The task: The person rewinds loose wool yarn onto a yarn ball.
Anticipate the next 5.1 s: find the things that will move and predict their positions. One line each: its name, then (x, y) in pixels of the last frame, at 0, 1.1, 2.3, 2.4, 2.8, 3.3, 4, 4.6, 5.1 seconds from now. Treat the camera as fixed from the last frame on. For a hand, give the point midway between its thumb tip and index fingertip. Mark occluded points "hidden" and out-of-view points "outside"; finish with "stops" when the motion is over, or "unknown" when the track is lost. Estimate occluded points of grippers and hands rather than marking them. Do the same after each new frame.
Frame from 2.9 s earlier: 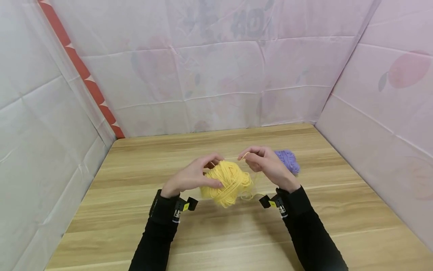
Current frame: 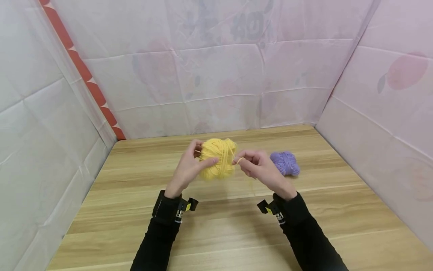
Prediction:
yellow yarn ball: (218, 158) (213, 146) (221, 164) (220, 159) (213, 150) (210, 144) (216, 148) (215, 147) hidden
left hand: (219, 154) (209, 141) (224, 157) (221, 154) (211, 144) (206, 140) (211, 143) (210, 142) unknown
right hand: (243, 163) (237, 168) (247, 157) (245, 159) (234, 168) (226, 177) (231, 177) (240, 149) unknown

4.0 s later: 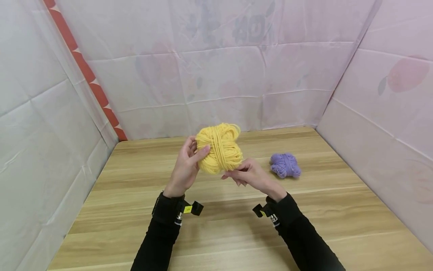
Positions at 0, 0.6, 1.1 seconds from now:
right hand: (233, 178) (242, 150) unknown

